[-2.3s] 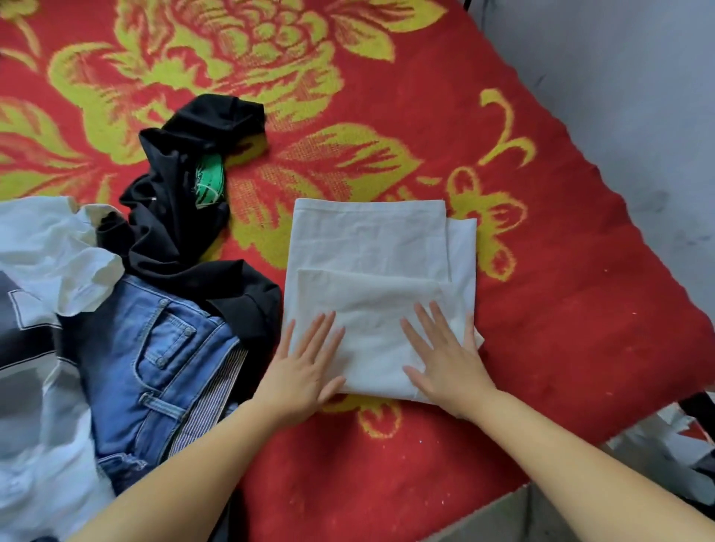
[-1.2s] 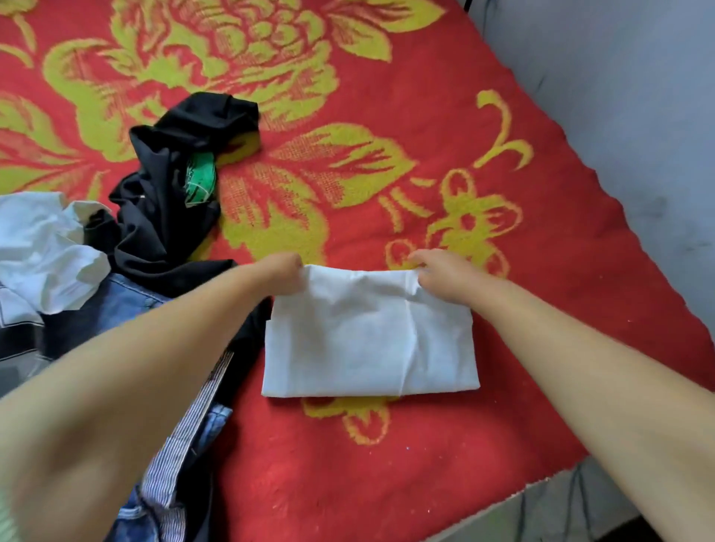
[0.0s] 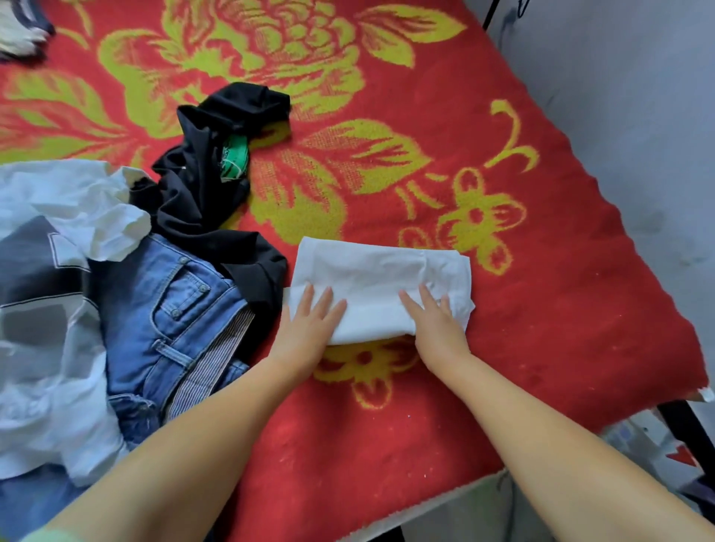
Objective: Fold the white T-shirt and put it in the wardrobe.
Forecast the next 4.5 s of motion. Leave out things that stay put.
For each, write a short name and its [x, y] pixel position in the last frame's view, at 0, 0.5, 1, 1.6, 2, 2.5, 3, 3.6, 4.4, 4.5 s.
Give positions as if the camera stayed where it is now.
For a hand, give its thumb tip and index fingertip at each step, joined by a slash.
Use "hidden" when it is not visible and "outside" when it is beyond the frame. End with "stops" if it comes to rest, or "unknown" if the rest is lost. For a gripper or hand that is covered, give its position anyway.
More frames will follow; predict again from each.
plain white T-shirt: [380, 291] [50, 468] hidden hidden hidden hidden outside outside hidden hidden
left hand: [311, 325]/[341, 292] [29, 417]/[77, 318] unknown
right hand: [430, 326]/[401, 288] [304, 355]/[220, 297] unknown

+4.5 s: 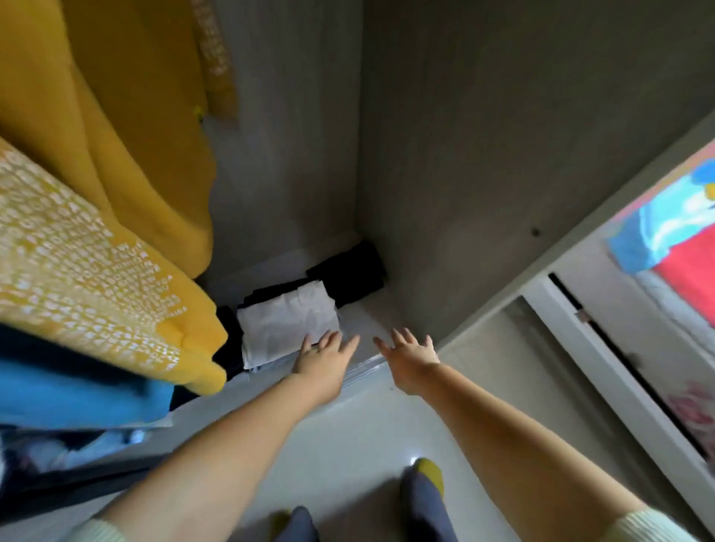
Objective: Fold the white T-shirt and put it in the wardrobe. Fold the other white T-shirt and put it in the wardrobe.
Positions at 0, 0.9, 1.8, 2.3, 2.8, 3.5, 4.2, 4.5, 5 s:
left hand: [329, 368]/[354, 328] outside outside outside outside outside outside outside unknown
right hand: [402, 369]/[378, 332] outside outside outside outside outside outside outside outside

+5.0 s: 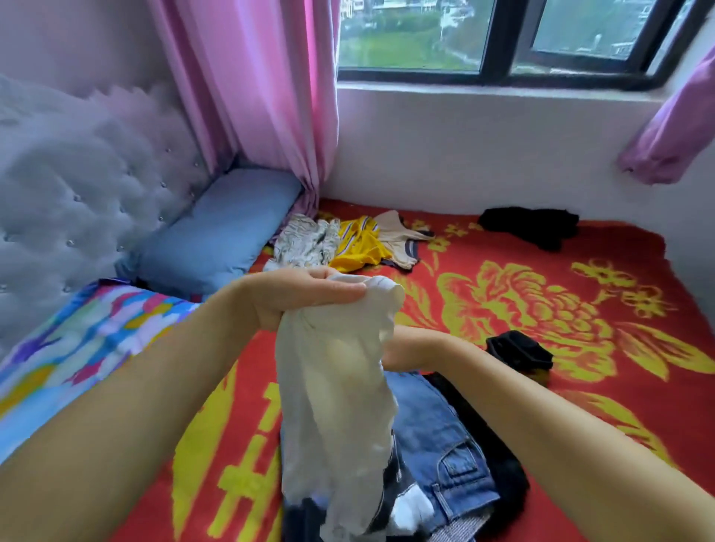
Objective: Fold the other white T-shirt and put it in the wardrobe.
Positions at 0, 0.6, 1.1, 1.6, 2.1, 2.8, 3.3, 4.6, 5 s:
white T-shirt with letter print: [341, 408] [344, 371] [392, 357] [396, 365] [403, 343] [368, 325] [364, 348] outside outside
left hand: [366, 295]/[375, 314] [230, 135]/[269, 150] [234, 161]/[253, 178] [410, 150]/[411, 166] [500, 109]/outside [518, 71]/[494, 90] [504, 133]/[433, 151] outside outside
right hand: [374, 358]/[378, 360] [438, 321]/[442, 307] [542, 188]/[518, 211] [383, 141]/[361, 189] [440, 92]/[404, 106] [467, 339]/[452, 330] [436, 375]/[433, 385] outside outside

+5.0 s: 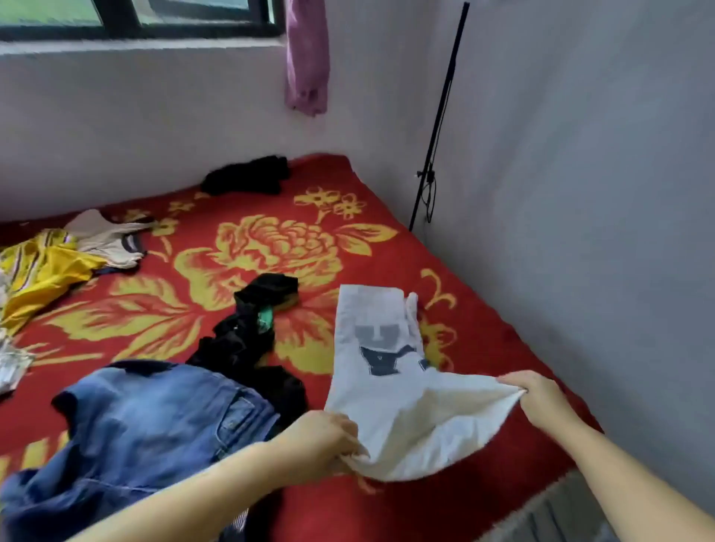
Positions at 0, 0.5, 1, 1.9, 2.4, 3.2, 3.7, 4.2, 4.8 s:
white T-shirt with letter print: [391, 391] [384, 454] [377, 448] [379, 403] [380, 401] [376, 422] [375, 422] [373, 415] [377, 433]
left hand: [355, 470]/[364, 466] outside outside [361, 488]/[351, 466] [328, 505]/[353, 465] [325, 417]/[327, 423] [351, 411]/[348, 411] [372, 467]/[365, 431] [340, 476]/[356, 483]
right hand: [520, 398]/[498, 389] [469, 451]/[463, 435] outside/[394, 527] [382, 501]/[386, 453] [406, 503]/[386, 451] [413, 414]/[418, 396] [419, 426]/[425, 410] [388, 466]/[380, 423] [424, 459]/[410, 472]

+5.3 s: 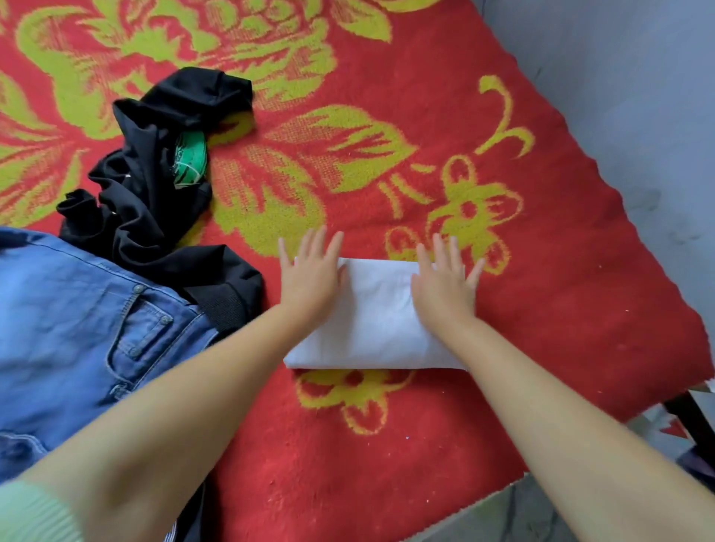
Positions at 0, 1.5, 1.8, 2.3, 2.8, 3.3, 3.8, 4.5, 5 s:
white T-shirt with letter print: [375, 315] [375, 305] [292, 347] hidden hidden hidden hidden hidden outside
left hand: [339, 266]/[335, 236] [330, 327]/[359, 289] [240, 334]/[272, 274] unknown
right hand: [415, 272]/[419, 242] [419, 333]/[395, 292] [365, 336]/[332, 280] unknown

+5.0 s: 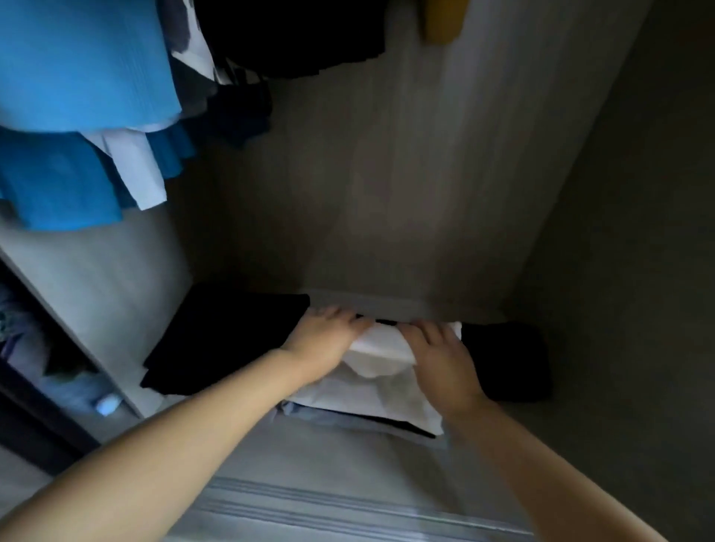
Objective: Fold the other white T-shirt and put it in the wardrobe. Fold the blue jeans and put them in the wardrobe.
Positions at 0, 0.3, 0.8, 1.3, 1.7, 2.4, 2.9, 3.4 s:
white T-shirt with letter print: [380, 346] [369, 365] [366, 355] [366, 355] [366, 355] hidden hidden hidden
left hand: [340, 331]/[371, 304] [331, 377]/[352, 345] [317, 415]/[351, 380] [516, 337]/[514, 310] unknown
right hand: [420, 357]/[403, 323] [393, 390]/[373, 353] [379, 427]/[375, 379] [634, 383]/[598, 409] unknown

